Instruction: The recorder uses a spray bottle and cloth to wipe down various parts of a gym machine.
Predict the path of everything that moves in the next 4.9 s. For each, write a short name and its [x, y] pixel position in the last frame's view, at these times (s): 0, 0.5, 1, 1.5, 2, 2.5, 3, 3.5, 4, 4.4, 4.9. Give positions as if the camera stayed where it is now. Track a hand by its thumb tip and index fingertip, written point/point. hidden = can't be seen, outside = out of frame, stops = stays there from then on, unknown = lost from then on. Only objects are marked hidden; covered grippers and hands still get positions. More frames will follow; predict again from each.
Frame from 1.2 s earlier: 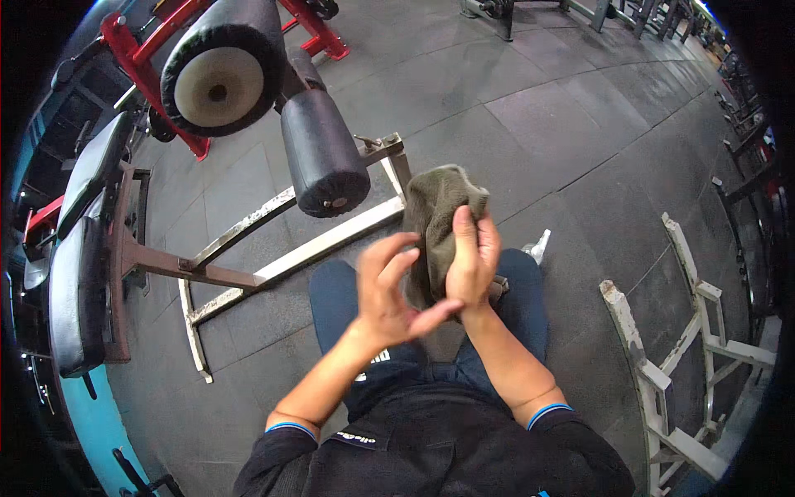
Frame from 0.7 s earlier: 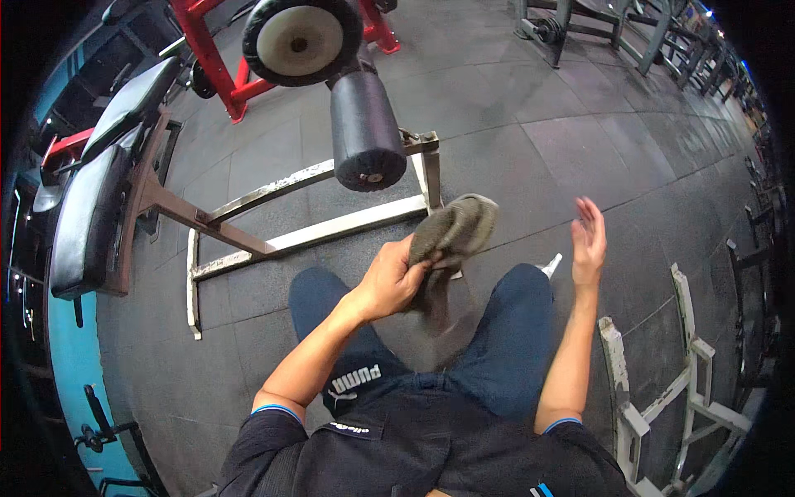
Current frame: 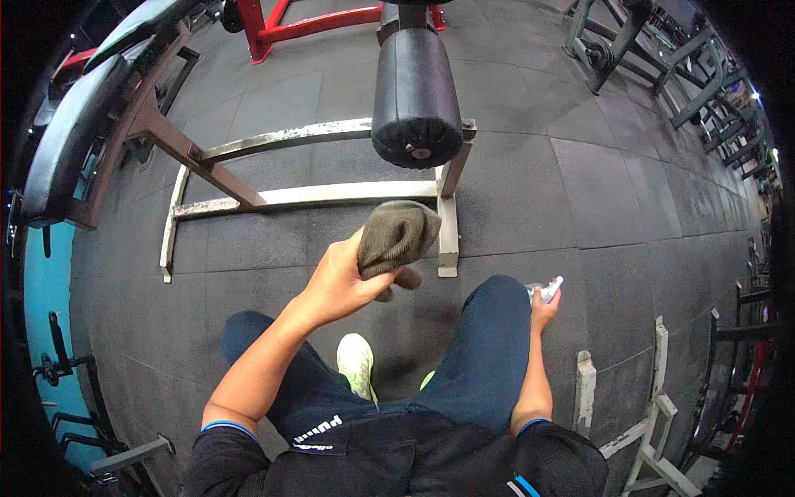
olive green cloth: [397, 239] [439, 248] [454, 253] [440, 275] [456, 260] [502, 255] [554, 272] [389, 109] [421, 81] [456, 148] [422, 152]
clear spray bottle with white trigger: [540, 292] [550, 274] [559, 193] [565, 208] [553, 294] [548, 304] stops
left hand: [397, 268]/[400, 239] [417, 258]/[422, 237] [432, 259]/[444, 246] [412, 280]/[431, 257] [448, 257]/[456, 238] [496, 261]/[501, 244] [491, 281]/[509, 253] [404, 108]/[413, 99] [415, 119]/[425, 105] [416, 118]/[400, 102] [375, 133]/[382, 112]
right hand: [542, 288]/[559, 282] [564, 261]/[569, 250] [555, 133]/[543, 145] [562, 157]/[555, 172] [561, 279]/[572, 274] [556, 304]/[584, 297] [586, 245]/[584, 227] [391, 64]/[384, 47] [424, 60]/[415, 40] [475, 58]/[434, 63] [439, 66]/[401, 67]

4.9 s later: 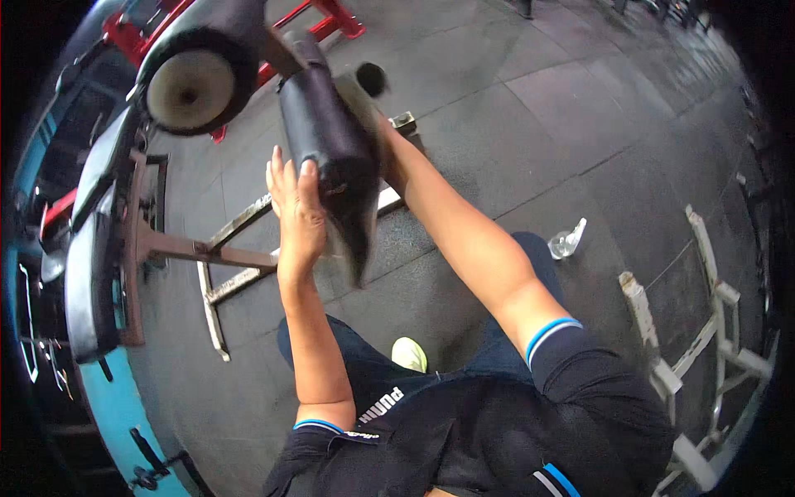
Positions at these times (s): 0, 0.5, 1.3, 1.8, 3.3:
olive green cloth: [363, 174] [343, 195] [367, 145] [391, 184] [448, 305]
left hand: [310, 184]/[307, 165] [289, 169]/[283, 132] [284, 189]/[279, 153] [331, 122]/[317, 84] [429, 315]/[433, 297]
right hand: [335, 97]/[308, 114] [336, 113]/[306, 121] [329, 225]/[323, 184] [380, 180]/[368, 166] [568, 233]/[574, 236]

